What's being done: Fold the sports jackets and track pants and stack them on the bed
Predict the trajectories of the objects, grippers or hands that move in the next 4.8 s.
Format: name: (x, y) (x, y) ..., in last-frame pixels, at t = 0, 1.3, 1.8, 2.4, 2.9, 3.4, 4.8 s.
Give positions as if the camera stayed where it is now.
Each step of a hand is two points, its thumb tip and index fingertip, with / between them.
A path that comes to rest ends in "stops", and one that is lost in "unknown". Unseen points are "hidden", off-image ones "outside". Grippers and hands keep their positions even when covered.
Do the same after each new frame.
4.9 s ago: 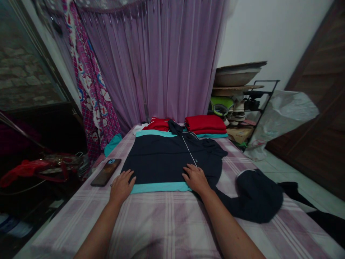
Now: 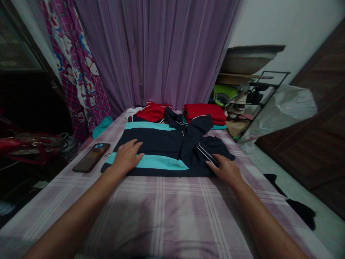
left hand: (141, 154)/(142, 143) (183, 119)/(183, 119) (173, 103)/(173, 104) (182, 125)/(182, 121) (176, 174)/(181, 167) (162, 172)/(167, 159) (190, 130)/(196, 128)
right hand: (209, 161)/(211, 158) (214, 164)/(210, 163) (217, 159)/(214, 159) (219, 166)/(218, 164) (215, 160)/(211, 158) (193, 163)/(192, 156) (200, 161)/(198, 155)

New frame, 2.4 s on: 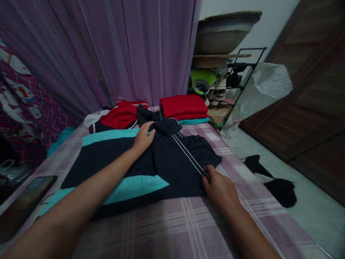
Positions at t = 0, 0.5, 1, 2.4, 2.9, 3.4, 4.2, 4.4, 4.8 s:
navy sports jacket with turquoise panels: (146, 164) (141, 166) (137, 165) (147, 165) hidden hidden (146, 162) stops
left hand: (154, 130)/(155, 124) (152, 202)/(159, 187) (134, 203)/(141, 181) (166, 135)/(173, 130) unknown
right hand: (205, 176)/(204, 171) (198, 173)/(194, 168) (173, 179)/(173, 167) (181, 174)/(179, 165) stops

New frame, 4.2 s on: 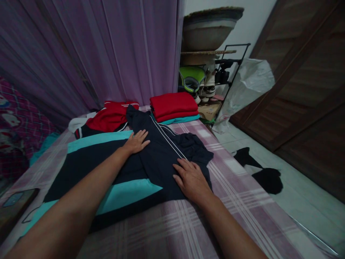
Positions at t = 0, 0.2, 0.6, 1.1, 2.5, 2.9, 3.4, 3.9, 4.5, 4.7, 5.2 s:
navy sports jacket with turquoise panels: (137, 165) (137, 165) (137, 165) (138, 165) (133, 175) (133, 175) (128, 176) stops
left hand: (150, 141)/(149, 132) (149, 136)/(148, 132) (140, 141)/(143, 138) (158, 135)/(165, 134) (53, 206)/(72, 193) (47, 224)/(66, 206) (88, 191)/(88, 177) (97, 193)/(94, 177) (76, 244)/(86, 221) (66, 239)/(80, 223) (61, 249)/(68, 235)
right hand: (175, 175)/(172, 165) (175, 174)/(172, 165) (175, 175)/(172, 165) (175, 175)/(172, 166) (193, 176)/(183, 170) (197, 183)/(188, 182) (114, 185)/(113, 167) (157, 186)/(156, 170) (202, 194)/(195, 180) (203, 187)/(197, 177) (203, 186)/(196, 181)

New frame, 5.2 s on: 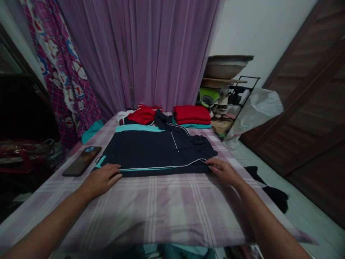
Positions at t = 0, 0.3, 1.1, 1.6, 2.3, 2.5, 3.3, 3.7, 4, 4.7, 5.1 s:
left hand: (122, 174)/(121, 174) (125, 163)/(117, 169) (155, 143)/(155, 140) (175, 169)/(174, 156) (176, 172)/(176, 156) (176, 172)/(176, 157) (176, 176)/(176, 157) (146, 173)/(146, 157) (127, 176)/(129, 173) (124, 164)/(126, 160) (128, 161)/(127, 154)
right hand: (209, 166)/(204, 164) (206, 165)/(201, 165) (205, 166)/(203, 162) (209, 162)/(211, 162) (208, 160)/(213, 154) (193, 153)/(194, 143) (187, 165)/(185, 157) (187, 164)/(185, 156) (193, 172)/(191, 171) (184, 157)/(182, 153) (162, 160)/(162, 153)

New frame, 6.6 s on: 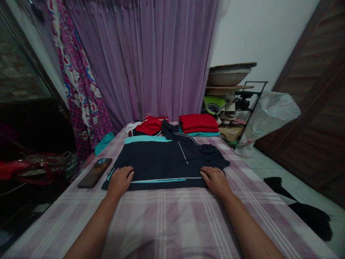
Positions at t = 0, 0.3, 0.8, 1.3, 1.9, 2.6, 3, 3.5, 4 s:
navy sports jacket with turquoise panels: (167, 162) (167, 162) (167, 162) (167, 162) (167, 162) (167, 162) (160, 162) (159, 152) (162, 168)
left hand: (133, 172)/(134, 169) (133, 173)/(135, 169) (133, 173)/(134, 169) (133, 173)/(134, 169) (133, 173)/(134, 170) (141, 158)/(142, 156) (133, 140)/(135, 136) (128, 140)/(129, 140) (122, 153)/(128, 151)
right hand: (201, 172)/(199, 170) (201, 172)/(199, 170) (202, 172)/(199, 170) (202, 173)/(200, 171) (200, 169)/(198, 168) (185, 144)/(186, 147) (171, 131)/(171, 131) (185, 114)/(183, 111) (192, 165)/(181, 178)

